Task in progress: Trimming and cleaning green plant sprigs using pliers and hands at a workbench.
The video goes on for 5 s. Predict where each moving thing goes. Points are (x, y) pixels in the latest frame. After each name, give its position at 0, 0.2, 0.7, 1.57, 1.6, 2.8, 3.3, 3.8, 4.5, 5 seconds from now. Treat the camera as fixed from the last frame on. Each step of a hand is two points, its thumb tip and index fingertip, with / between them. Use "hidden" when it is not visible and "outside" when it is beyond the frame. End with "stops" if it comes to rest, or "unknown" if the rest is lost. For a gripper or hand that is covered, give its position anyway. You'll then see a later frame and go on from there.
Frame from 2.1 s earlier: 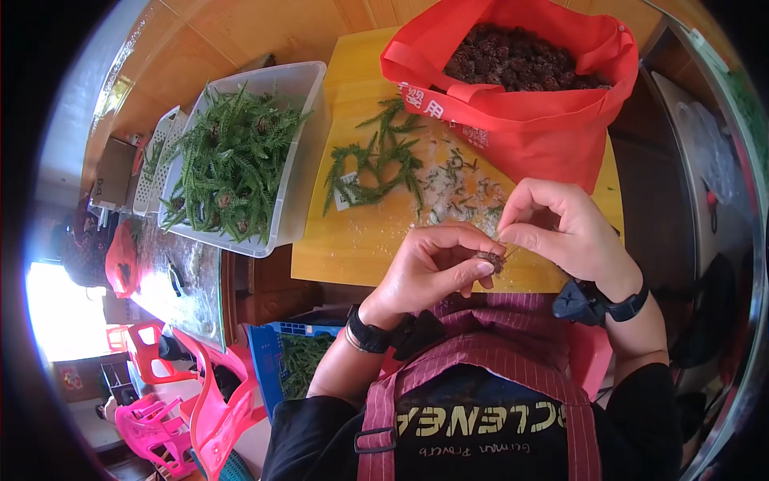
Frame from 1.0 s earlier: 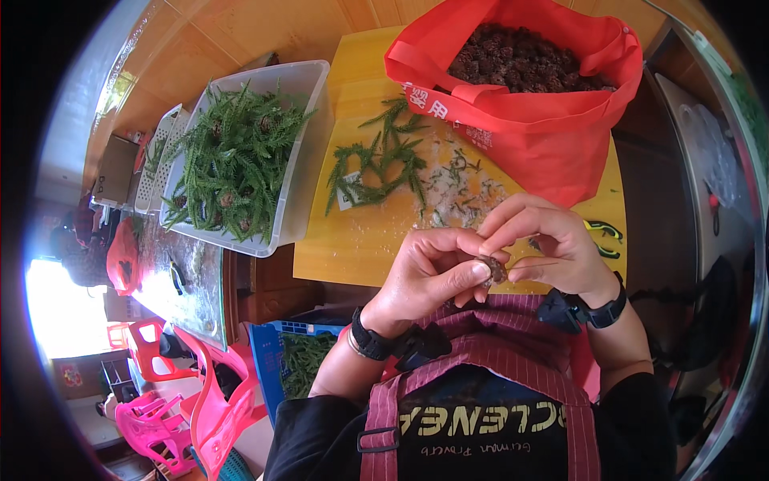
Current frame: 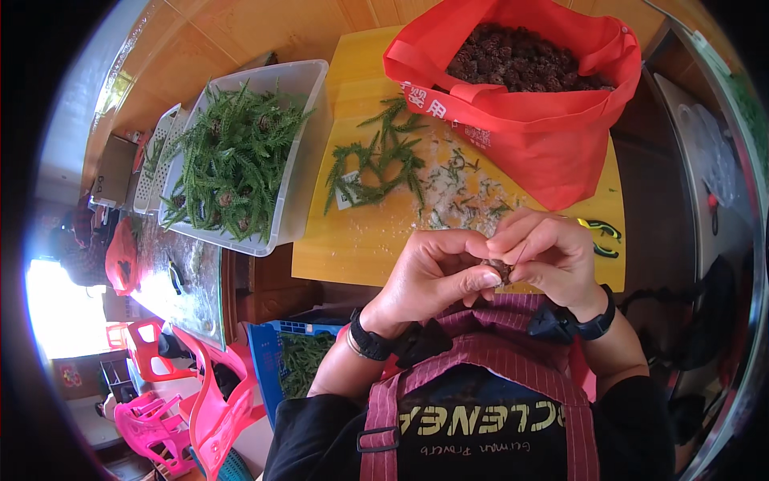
small brown pine cone with wire: (499, 271) (497, 265) (486, 243) (481, 245) (483, 245) (486, 234) (485, 225) (470, 215) (498, 237) (484, 233)
yellow and black needle-nose pliers: (597, 233) (597, 233) (580, 228) (603, 253) (595, 259) (557, 253) (555, 251) (550, 245) (590, 236) (590, 236)
left hand: (496, 278)/(496, 268) (499, 273)/(500, 261) (480, 244)/(487, 229) (464, 241)/(480, 225) (465, 243)/(482, 226) (479, 232)/(484, 211) (479, 232)/(476, 203) (480, 227)/(466, 206) (502, 246)/(492, 222) (410, 183)/(401, 163)
right hand: (511, 289)/(517, 266) (511, 278)/(523, 261) (576, 248)/(577, 207) (608, 271)/(622, 265) (601, 281)/(618, 273) (557, 278)/(585, 271) (555, 271)/(585, 269) (556, 277)/(578, 268) (511, 225)/(496, 208) (490, 226)/(479, 222)

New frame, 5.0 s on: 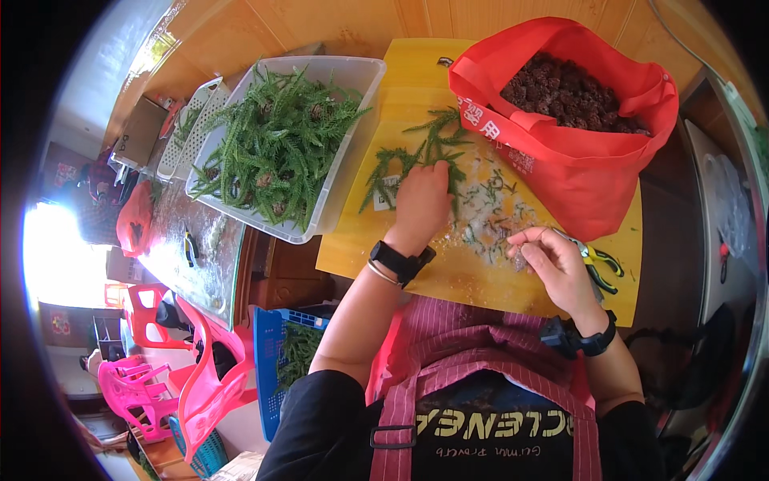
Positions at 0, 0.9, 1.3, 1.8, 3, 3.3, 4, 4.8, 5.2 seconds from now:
small brown pine cone with wire: (518, 254) (537, 250) (550, 254) (556, 279) (563, 283) (568, 278) (543, 274) (543, 262) (538, 256)
green fir sprig: (440, 166) (496, 226) (519, 237) (519, 211) (529, 258) (527, 264) (537, 252) (541, 250) (534, 245)
left hand: (449, 194)/(443, 174) (493, 237)/(498, 213) (470, 224)/(507, 217) (506, 231)/(518, 220) (527, 269)/(530, 238) (520, 254)/(520, 243) (523, 252)/(521, 240) (529, 252)/(533, 241) (523, 252)/(526, 239)
right hand: (525, 248)/(514, 242) (527, 259)/(524, 241) (536, 260)/(537, 244) (558, 292)/(551, 269) (562, 296)/(551, 276) (565, 290)/(555, 273) (537, 285)/(553, 266) (536, 275)/(560, 225) (544, 269)/(559, 217)

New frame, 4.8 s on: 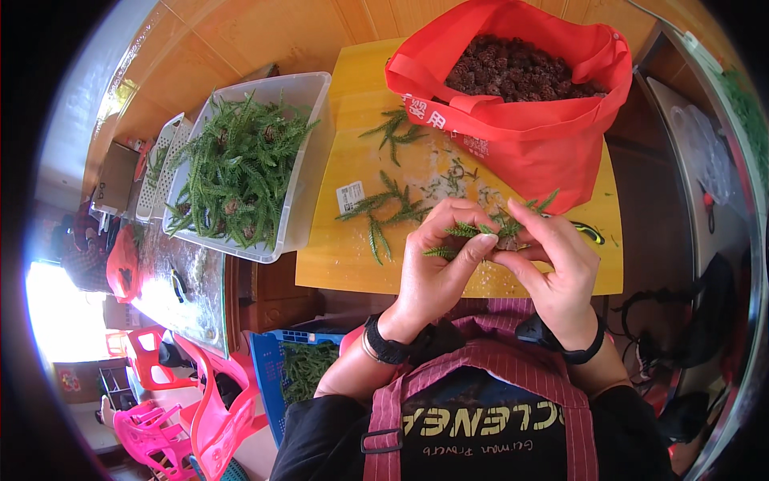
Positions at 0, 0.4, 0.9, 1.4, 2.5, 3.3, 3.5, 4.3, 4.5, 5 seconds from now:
small brown pine cone with wire: (506, 243) (500, 238) (495, 236) hidden hidden (499, 268) (491, 269) (478, 283) (486, 294) (481, 307)
yellow and black needle-nose pliers: (584, 232) (584, 232) (584, 232) hidden hidden (562, 225) (560, 228) (611, 237) (613, 257) (576, 263)
green fir sprig: (495, 231) (489, 227) (484, 231) (489, 250) (480, 257) (505, 249) (493, 246) (489, 264) (501, 277) (494, 289)
left hand: (489, 235)/(491, 223) (484, 236)/(485, 222) (492, 250)/(473, 233) (485, 265)/(486, 251) (501, 268)/(491, 253) (499, 265)/(484, 243) (485, 263)/(472, 237) (472, 267)/(465, 240) (487, 281)/(477, 254) (483, 301)/(475, 266)
right hand: (502, 257)/(514, 202) (511, 250)/(513, 193) (500, 255)/(521, 188) (517, 254)/(512, 227) (519, 257)/(523, 251) (572, 235)/(573, 207) (574, 250)/(577, 227) (623, 251)/(628, 241) (619, 281)/(637, 269) (593, 290)/(617, 265)

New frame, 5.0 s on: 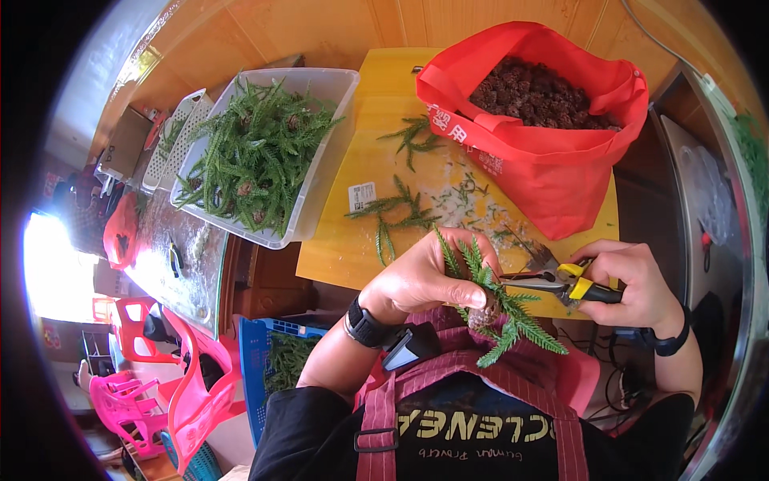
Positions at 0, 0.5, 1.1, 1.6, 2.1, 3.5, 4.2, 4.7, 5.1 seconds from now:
small brown pine cone with wire: (483, 314) (481, 314) hidden hidden (495, 295) (501, 310) (503, 312) (499, 313) (501, 303)
yellow and black needle-nose pliers: (574, 284) (576, 283) (575, 258) (572, 257) (569, 254) (535, 225) (536, 225) (538, 227) (564, 259)
green fir sprig: (497, 298) (496, 299) (492, 220) (457, 221) (505, 277) (512, 288) (514, 292) (510, 293) (506, 280)
left hand: (486, 308)/(481, 275) (482, 306)/(478, 277) (491, 250)/(490, 236) (467, 229)/(457, 217) (501, 292)/(492, 263) (508, 300)/(504, 272) (511, 306)/(512, 281) (508, 305)/(508, 280) (505, 292)/(503, 270)
right hand: (588, 311)/(612, 289) (587, 307)/(611, 285) (581, 288)/(606, 279) (573, 281)/(594, 277) (556, 276)/(560, 239) (536, 285)/(537, 266) (542, 286)/(543, 269) (540, 284)/(547, 269) (542, 279)/(552, 258)

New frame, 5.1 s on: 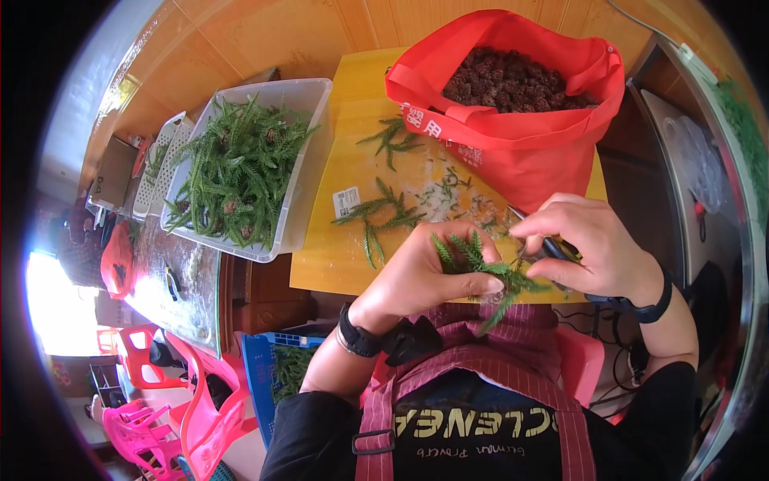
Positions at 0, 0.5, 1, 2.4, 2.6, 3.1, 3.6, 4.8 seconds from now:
small brown pine cone with wire: (490, 296) hidden hidden hidden (488, 274) hidden hidden hidden
yellow and black needle-nose pliers: (549, 244) (547, 238) (541, 232) hidden (541, 230) (548, 237) (581, 257) (572, 255)
green fir sprig: (493, 272) (486, 265) (489, 237) (488, 220) (479, 252) (472, 240) (484, 232) (470, 214)
left hand: (493, 284)/(489, 262) (496, 285)/(491, 265) (490, 271)/(492, 256) (484, 253)/(490, 240) (485, 261)/(477, 247) (475, 256)/(469, 242) (474, 256)/(476, 243) (470, 254)/(478, 244)
right hand: (529, 267)/(536, 245) (529, 254)/(540, 244) (525, 250)/(527, 242) (515, 227)/(519, 224) (539, 232)/(542, 211) (559, 251)/(566, 239) (584, 288)/(594, 279) (581, 277)/(597, 274)

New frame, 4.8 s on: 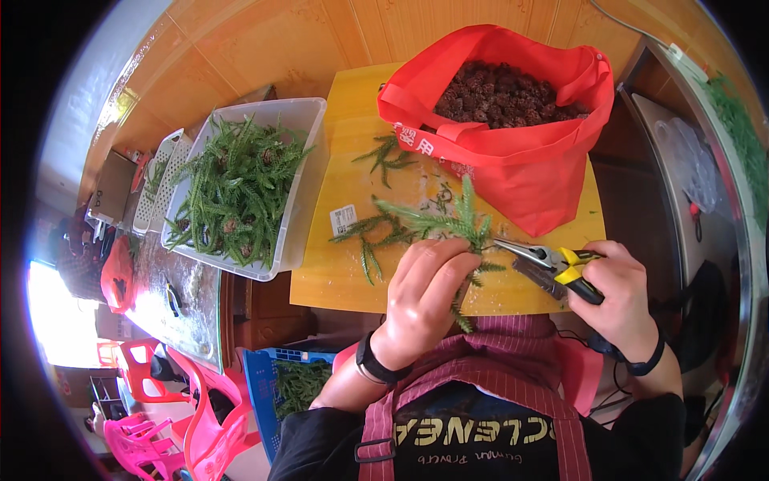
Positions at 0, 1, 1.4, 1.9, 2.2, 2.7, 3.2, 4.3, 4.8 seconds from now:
small brown pine cone with wire: hidden (478, 291) (474, 290) hidden hidden hidden (461, 293) (469, 292) (471, 297)
yellow and black needle-nose pliers: (565, 266) (565, 273) (565, 272) (570, 292) (575, 314) (565, 342) (582, 286) (556, 270) (555, 273)
green fir sprig: (463, 230) (471, 268) (464, 268) (460, 279) (475, 295) (460, 301) (450, 276) stops
left hand: (464, 269)/(470, 259) (474, 281)/(470, 261) (473, 286)/(469, 268) (473, 295)/(471, 276) (476, 317)/(482, 295) (464, 319)/(472, 305) (458, 297)/(454, 281) (468, 287)/(463, 276) (469, 290)/(467, 280)
right hand: (575, 286)/(590, 283) (572, 298)/(595, 286) (573, 291)/(598, 282) (590, 308)/(609, 287) (588, 329)/(592, 323) (597, 349)/(580, 385) (588, 336)/(587, 321) (577, 291)/(583, 276) (575, 295)/(586, 281)

